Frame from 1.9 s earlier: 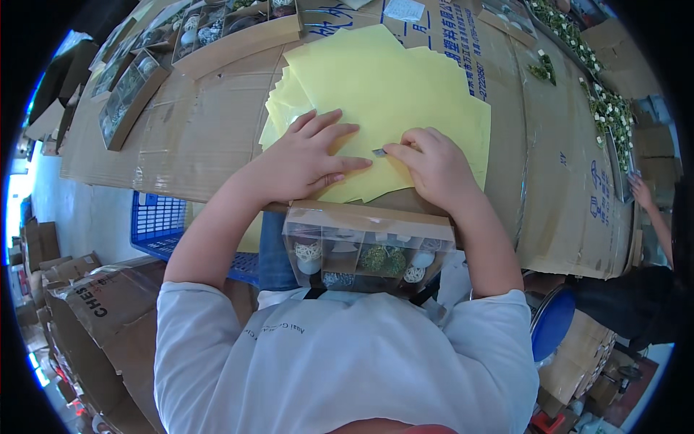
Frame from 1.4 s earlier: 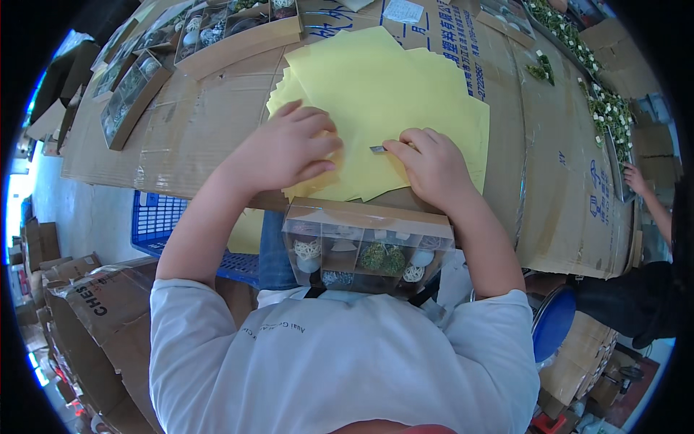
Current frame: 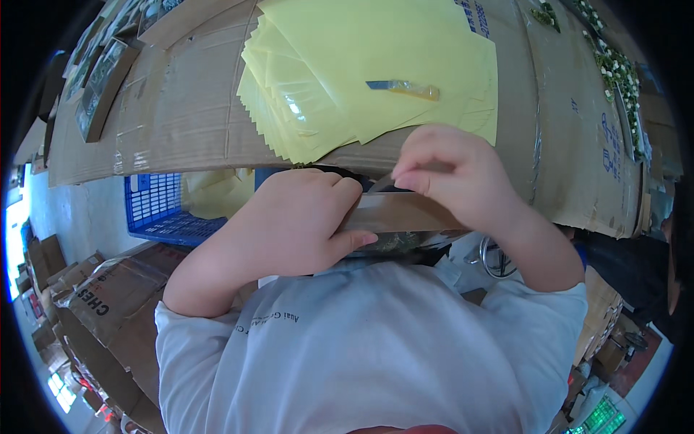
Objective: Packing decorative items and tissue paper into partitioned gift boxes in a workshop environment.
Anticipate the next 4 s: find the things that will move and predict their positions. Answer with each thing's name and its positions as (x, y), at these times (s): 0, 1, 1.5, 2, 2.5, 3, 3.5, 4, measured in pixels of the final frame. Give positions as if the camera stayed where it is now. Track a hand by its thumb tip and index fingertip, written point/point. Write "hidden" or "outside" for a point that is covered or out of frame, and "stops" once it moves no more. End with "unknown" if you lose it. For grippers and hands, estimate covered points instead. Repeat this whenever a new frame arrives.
small yellow utility knife: (404, 88) (404, 88) (408, 88) (418, 90) (417, 84) (428, 86) stops
partitioned gift box with clear lid: (390, 220) (377, 251) (391, 188) (394, 184) (394, 184) (394, 184) (388, 189) (399, 200)
clear sealing sticker: (382, 183) (367, 233) hidden hidden hidden hidden hidden hidden
clear sealing sticker: hidden hidden hidden hidden hidden (403, 52) (388, 101) (408, 135)
left hand: (361, 239)/(335, 211) (346, 283)/(344, 223) (335, 239)/(327, 193) (333, 80)/(350, 56) (353, 86)/(386, 72) (356, 67)/(387, 64) (372, 177)/(384, 126) (376, 199)/(375, 150)
right hand: (401, 183)/(399, 175) (379, 213)/(387, 211) (420, 93)/(419, 85) (439, 100)/(417, 85) (436, 97)/(420, 81) (422, 79)/(423, 45) (424, 163)/(397, 95) (418, 127)/(416, 129)

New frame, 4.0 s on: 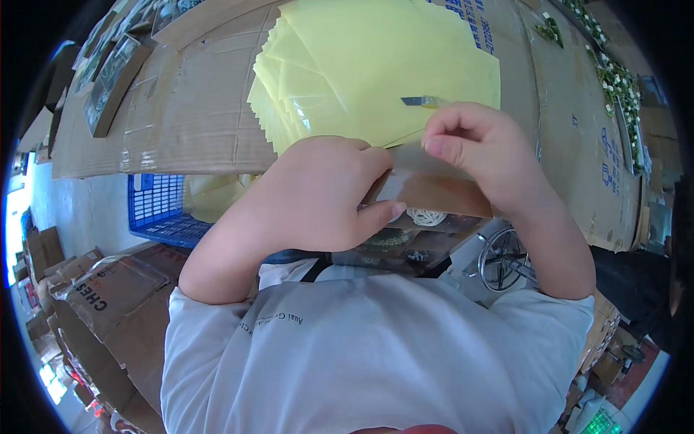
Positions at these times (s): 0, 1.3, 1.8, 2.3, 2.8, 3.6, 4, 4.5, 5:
small yellow utility knife: (429, 102) (429, 103) (445, 102) (443, 92) (456, 104) stops
partitioned gift box with clear lid: (401, 212) (384, 204) (354, 203) (354, 203) (354, 203) (363, 216) (386, 228) (398, 238) (397, 244)
clear sealing sticker: hidden hidden hidden hidden hidden (373, 159) (393, 204) (402, 201) (399, 216)
left hand: (379, 209)/(380, 162) (301, 234)/(295, 191) (388, 67)/(393, 57) (390, 95)/(420, 90) (377, 58)/(385, 36) (345, 225)/(327, 189) (383, 252)/(368, 201) (384, 256)/(384, 188) (387, 264)/(413, 228)
right hand: (423, 141)/(420, 143) (437, 106)/(433, 90) (457, 116)/(445, 97) (453, 107)/(446, 90) (435, 107)/(452, 64) (387, 240)/(373, 168) (405, 206)/(405, 178) (408, 193)/(407, 195) (404, 207)/(405, 208)

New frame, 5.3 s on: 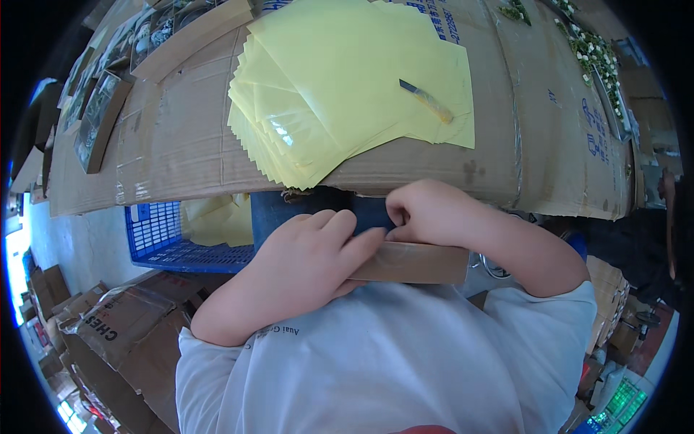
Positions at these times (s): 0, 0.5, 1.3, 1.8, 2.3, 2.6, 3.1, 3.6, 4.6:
small yellow utility knife: (427, 100) (427, 100) (427, 85) (427, 81) (428, 79) (426, 80) (436, 85) (450, 91) (450, 91)
partitioned gift box with clear lid: (390, 263) (374, 249) (390, 192) (390, 192) (390, 192) (390, 192) (390, 192) (390, 192) (411, 214)
clear sealing sticker: hidden hidden hidden hidden hidden hidden (428, 68) (429, 90) (415, 173)
left hand: (355, 280)/(379, 233) (339, 273)/(345, 212) (371, 48)/(378, 45) (390, 93)/(411, 66) (395, 94)/(415, 69) (382, 54)/(377, 17) (407, 71)/(413, 64) (354, 92)/(357, 87) (392, 225)/(409, 132)
right hand: (388, 240)/(399, 234) (417, 278)/(404, 235) (438, 98)/(427, 81) (439, 99)/(435, 79) (436, 98)/(436, 85) (434, 98)/(434, 88) (430, 92)/(441, 65) (460, 112)/(454, 92) (408, 170)/(414, 176)

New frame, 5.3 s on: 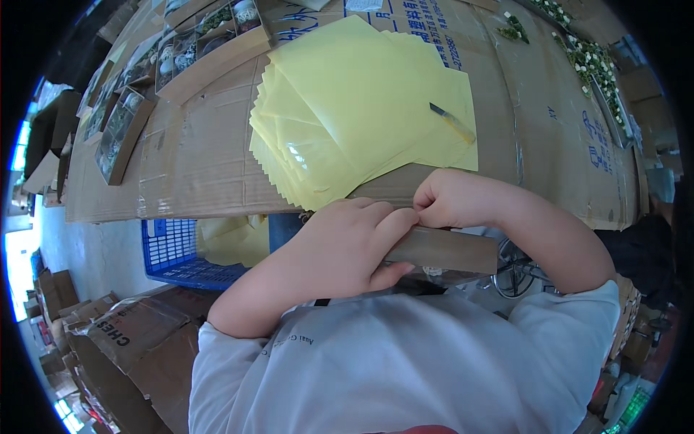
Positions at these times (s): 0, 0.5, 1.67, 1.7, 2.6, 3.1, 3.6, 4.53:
small yellow utility knife: (453, 123) (453, 123) (453, 123) (453, 123) (451, 117) (449, 118) (445, 123) (474, 123)
partitioned gift box with clear lid: (418, 252) (415, 246) (306, 236) (289, 240) (112, 143) (114, 117) (117, 125) (117, 125)
left hand: (406, 265)/(416, 219) (405, 262)/(394, 217) (293, 265)/(244, 172) (269, 267)/(218, 179) (82, 193)/(88, 184) (120, 142)/(102, 137) (326, 129)/(330, 91) (329, 128)/(330, 122)
right hand: (413, 222)/(427, 226) (421, 215)/(418, 219) (323, 273)/(314, 206) (327, 271)/(315, 205) (460, 127)/(456, 129) (459, 129)/(456, 131) (447, 131)/(447, 115) (467, 123)/(470, 118)

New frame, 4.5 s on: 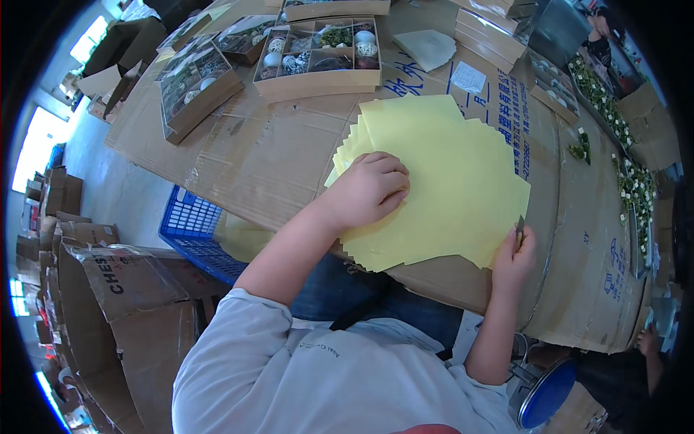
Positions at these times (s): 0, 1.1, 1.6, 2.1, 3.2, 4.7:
small yellow utility knife: (519, 232) (525, 253) (524, 253) (524, 250) hidden hidden
partitioned gift box with clear lid: hidden hidden hidden hidden (607, 268) (517, 319)
right hand: (514, 231)/(518, 225) (514, 235)/(515, 261) (513, 234)/(515, 261) (513, 233)/(514, 259) (616, 264)/(619, 263) (535, 342)/(550, 328)

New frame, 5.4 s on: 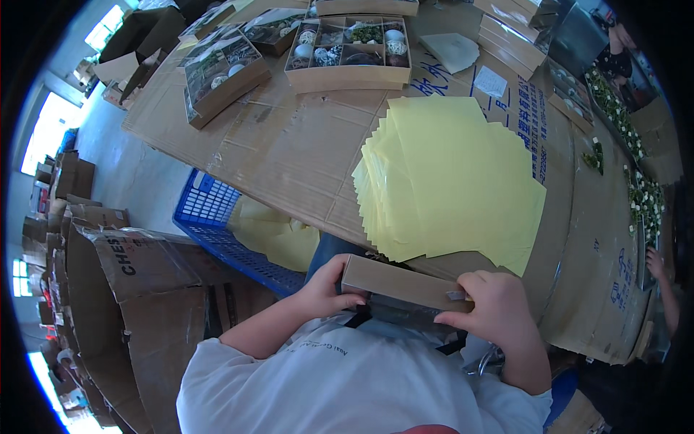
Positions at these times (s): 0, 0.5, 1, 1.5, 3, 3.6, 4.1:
small yellow utility knife: hidden (467, 232) (461, 222) (459, 214) (449, 224) (465, 232) (465, 232)
partitioned gift box with clear lid: (407, 295) (424, 291) stops
clear sealing sticker: hidden hidden hidden hidden (440, 226) (458, 229) (448, 257)
left hand: (361, 303)/(361, 264) (360, 288)/(368, 266) (426, 211)/(441, 198) (424, 220)/(432, 203) (423, 228)/(431, 219) (421, 235)/(444, 226) (410, 303)/(417, 264)
right hand: (441, 325)/(464, 291) (471, 234)/(472, 229) (461, 229)/(464, 222) (461, 217)/(467, 214) (453, 219)/(462, 224) (461, 237)/(468, 216) (438, 324)/(447, 269)

